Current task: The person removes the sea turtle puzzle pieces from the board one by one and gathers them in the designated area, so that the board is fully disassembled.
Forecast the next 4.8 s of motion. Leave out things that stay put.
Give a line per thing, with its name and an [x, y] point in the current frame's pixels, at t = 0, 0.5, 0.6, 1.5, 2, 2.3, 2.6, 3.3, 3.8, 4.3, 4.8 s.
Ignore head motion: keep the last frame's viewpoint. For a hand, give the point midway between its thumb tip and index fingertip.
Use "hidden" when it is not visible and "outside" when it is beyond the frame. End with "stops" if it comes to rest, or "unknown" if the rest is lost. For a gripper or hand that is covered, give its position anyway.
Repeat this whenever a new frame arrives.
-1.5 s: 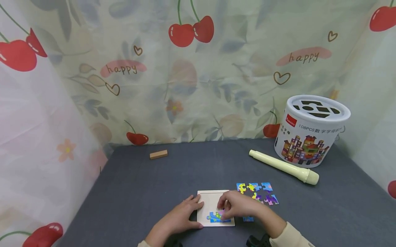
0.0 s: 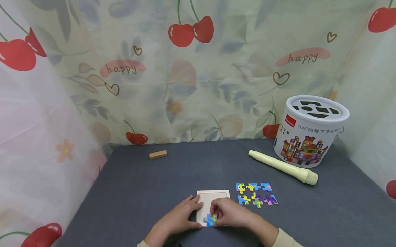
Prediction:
blue puzzle piece with yellow-green patch: [210, 220] [213, 219] [215, 219] [240, 217] [250, 219] [254, 218] [257, 215] [261, 216] stops
right hand: [213, 217] [214, 213] [215, 212] [240, 210] [249, 211] [254, 208] [256, 206] [259, 206] [260, 208] [260, 208] [261, 214]

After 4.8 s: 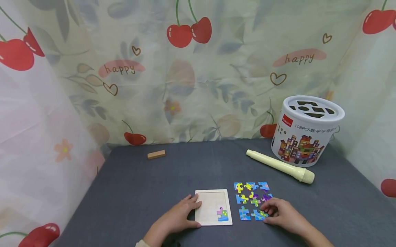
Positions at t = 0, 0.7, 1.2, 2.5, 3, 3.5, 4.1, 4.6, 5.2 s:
pink, green and blue corner puzzle piece: [222, 215] [222, 215] [222, 215] [222, 215] [223, 215] [223, 214] [227, 213] [242, 212] [262, 212]
right hand: [259, 212] [258, 212] [255, 208] [217, 204] [218, 209] [218, 205] [223, 205] [239, 204] [258, 202]

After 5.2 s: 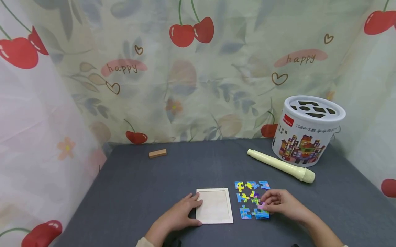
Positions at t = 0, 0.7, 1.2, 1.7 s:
pink, green and blue corner puzzle piece: [263, 211] [277, 212] stops
right hand: [259, 201] [271, 201] stops

